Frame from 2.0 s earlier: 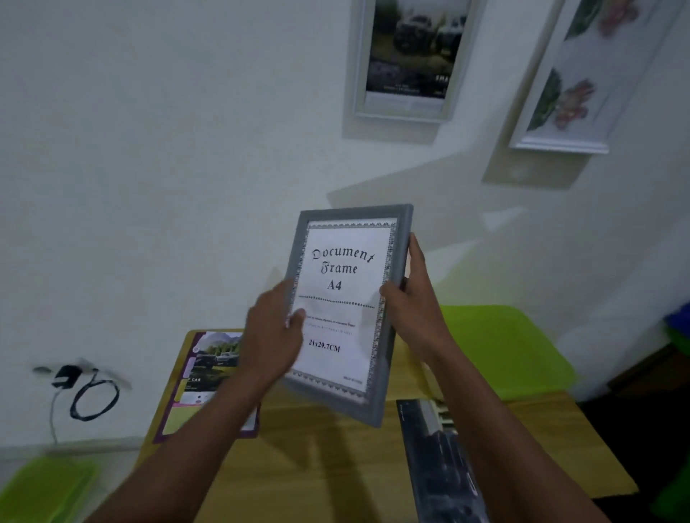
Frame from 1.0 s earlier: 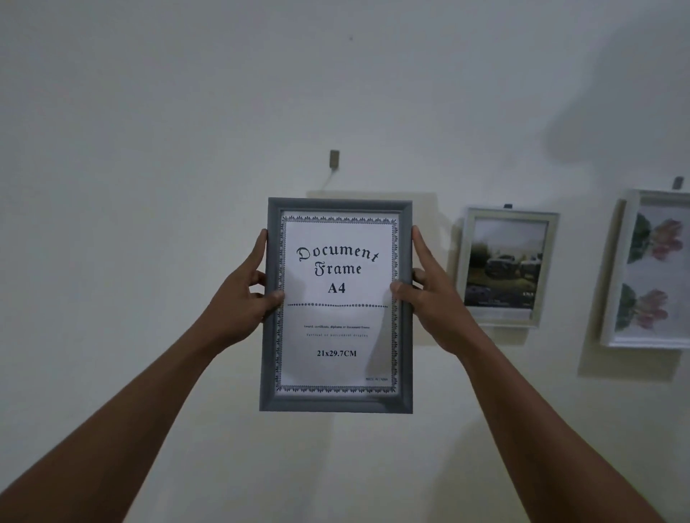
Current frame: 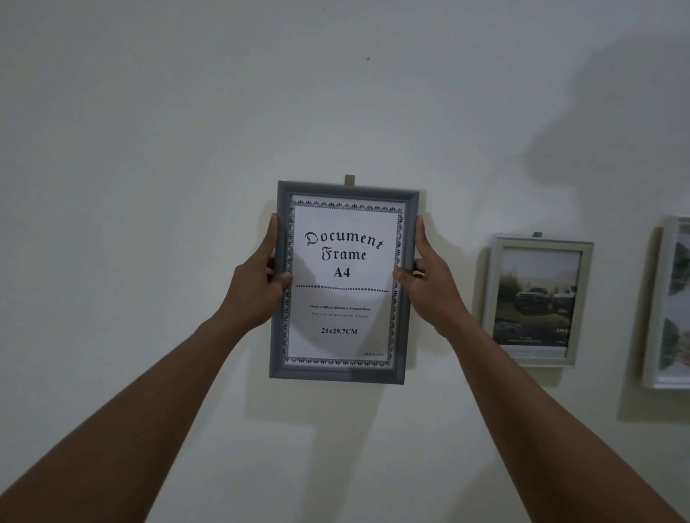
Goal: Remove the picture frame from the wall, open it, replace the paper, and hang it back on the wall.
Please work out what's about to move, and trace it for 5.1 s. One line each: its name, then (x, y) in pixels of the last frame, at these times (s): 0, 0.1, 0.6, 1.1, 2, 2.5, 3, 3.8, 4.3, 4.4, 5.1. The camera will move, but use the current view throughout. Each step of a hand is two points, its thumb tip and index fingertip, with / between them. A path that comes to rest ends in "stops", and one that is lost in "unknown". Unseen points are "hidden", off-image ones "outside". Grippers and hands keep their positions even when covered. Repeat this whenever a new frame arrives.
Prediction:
left hand: (290, 271)/(273, 211) (292, 271)/(274, 212) (294, 278)/(277, 219) (287, 278)/(272, 217) (289, 280)/(270, 220) (295, 290)/(275, 224) (296, 287)/(273, 222) stops
right hand: (396, 267)/(422, 216) (397, 268)/(422, 216) (397, 277)/(425, 223) (393, 276)/(420, 225) (397, 277)/(420, 234) (389, 285)/(418, 241) (393, 283)/(420, 241) (401, 280)/(420, 242) stops

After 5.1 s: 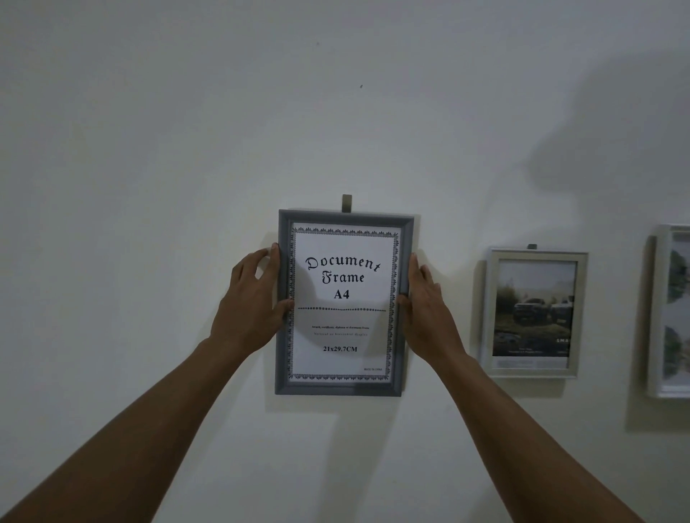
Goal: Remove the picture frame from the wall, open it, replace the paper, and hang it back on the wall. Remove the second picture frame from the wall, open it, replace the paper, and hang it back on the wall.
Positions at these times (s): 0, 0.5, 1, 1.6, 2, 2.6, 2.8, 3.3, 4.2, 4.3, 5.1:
small white picture frame with gray back: (533, 314) (533, 314) (533, 314) (533, 314) (538, 310) (549, 301) (558, 314) outside outside outside outside
truck print with pale sky: (533, 315) (533, 315) (533, 315) (533, 315) (538, 313) (549, 302) (558, 314) outside outside hidden hidden
left hand: (293, 301)/(270, 243) (292, 300)/(268, 244) (293, 281)/(269, 243) (507, 322)/(491, 309) (505, 332)/(492, 302) (510, 319)/(506, 274) (519, 331)/(514, 283) outside outside outside outside
right hand: (404, 293)/(417, 255) (404, 290)/(416, 254) (410, 293)/(427, 255) (593, 322)/(596, 311) (588, 334)/(589, 316) (597, 321)/(608, 279) (610, 336)/(619, 289) outside outside outside outside

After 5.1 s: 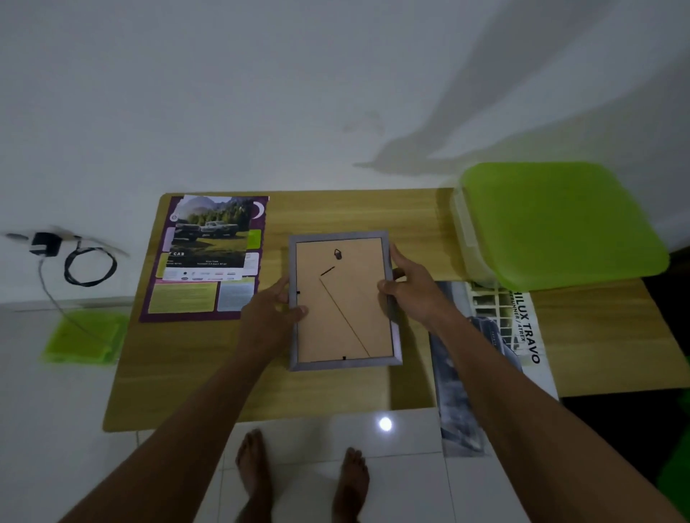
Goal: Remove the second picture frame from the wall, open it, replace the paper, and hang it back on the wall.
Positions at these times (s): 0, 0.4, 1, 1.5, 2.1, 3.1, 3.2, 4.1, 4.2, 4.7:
left hand: (306, 306)/(286, 273) (308, 293)/(294, 265) (310, 313)/(298, 292) (323, 350)/(295, 300) (324, 348)/(296, 300) (324, 348)/(295, 299) (324, 348)/(295, 300) (323, 343)/(291, 297) stops
right hand: (380, 280)/(389, 241) (375, 276)/(380, 251) (364, 305)/(361, 287) (350, 350)/(345, 340) (350, 347)/(342, 342) (349, 348)/(340, 344) (349, 347)/(340, 343) (310, 283)/(301, 268) (310, 283)/(297, 274) (309, 283)/(301, 277)

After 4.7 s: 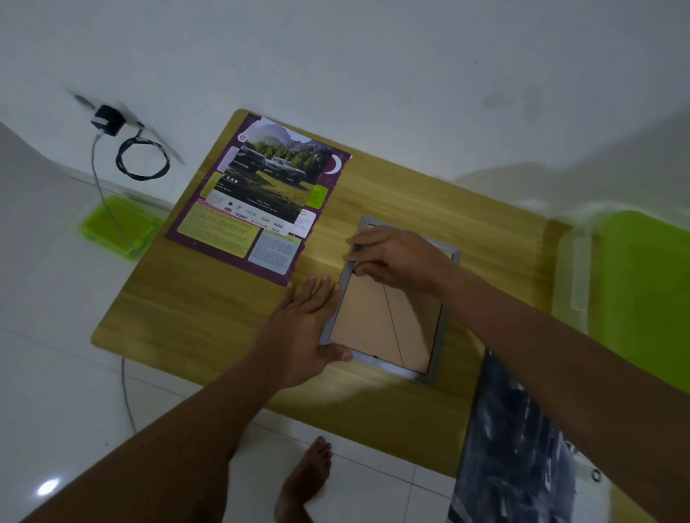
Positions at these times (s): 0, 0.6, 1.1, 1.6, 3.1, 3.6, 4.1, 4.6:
brown frame backing board: (391, 299) (388, 299) (387, 300) (384, 300) (478, 266) (492, 253) (496, 258) (501, 259)
left hand: (356, 349)/(338, 278) (356, 347)/(340, 277) (355, 344)/(340, 276) (352, 344)/(338, 277) (345, 357)/(338, 282) (344, 355)/(336, 274) (346, 356)/(337, 276) (355, 363)/(343, 276)
right hand: (362, 271)/(354, 260) (355, 268)/(347, 259) (354, 264)/(346, 255) (351, 261)/(343, 255) (478, 263)/(504, 262) (501, 256)/(505, 258) (503, 265)/(524, 259) (396, 312)/(439, 291)

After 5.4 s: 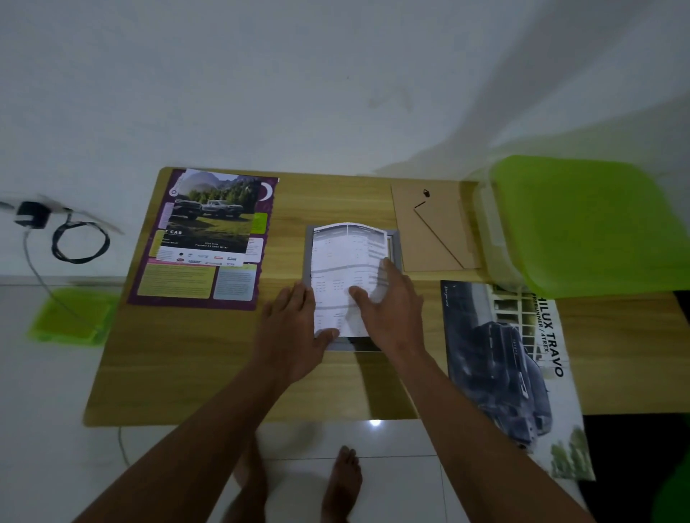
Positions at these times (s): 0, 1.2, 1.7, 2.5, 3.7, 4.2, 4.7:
truck print with pale sky: (348, 280) (404, 271) (479, 358) (497, 355) (497, 349) stops
truck print with mountains and forest: (209, 216) (209, 216) (209, 216) (209, 216) (215, 216) (212, 212) (199, 175)
left hand: (338, 325)/(310, 281) (365, 254)/(335, 223) (443, 352)/(434, 311) (488, 368)/(480, 333) (191, 248)/(178, 233) (188, 239)/(175, 221) (166, 206)/(167, 182)
right hand: (356, 285)/(385, 260) (458, 238)/(457, 215) (515, 351)/(518, 317) (523, 359)/(526, 341) (225, 238)/(242, 241) (231, 219)/(234, 210) (233, 163)/(243, 174)

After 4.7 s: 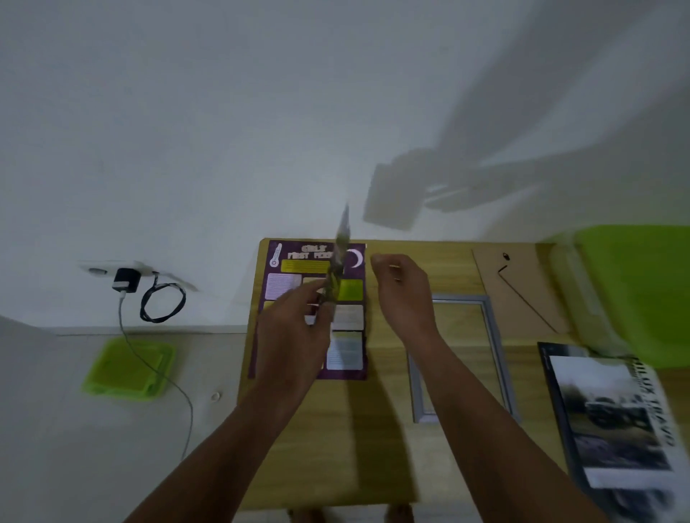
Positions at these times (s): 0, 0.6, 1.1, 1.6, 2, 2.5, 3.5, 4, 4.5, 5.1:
brown frame backing board: (519, 291) (519, 291) (519, 291) (519, 291) (519, 291) (519, 291) (519, 291) (515, 290) (531, 278) (473, 343)
truck print with mountains and forest: (339, 264) (441, 328) (458, 361) (452, 355) (450, 353) (452, 355) (460, 356) stops
left hand: (328, 301)/(329, 279) (426, 325)/(408, 302) (443, 369)/(439, 328) (443, 372)/(428, 332) (451, 377)/(429, 334) (451, 376)/(430, 332) (443, 397)/(429, 353) (461, 403)/(422, 311) (449, 409)/(419, 317) (446, 423)/(410, 341)
right hand: (374, 255)/(375, 261) (499, 307)/(493, 295) (495, 358)/(480, 333) (478, 353)/(480, 325) (476, 358)/(475, 329) (476, 360)/(475, 328) (477, 396)/(465, 372) (527, 296)/(536, 288) (535, 276)/(552, 271) (477, 345)/(494, 334)

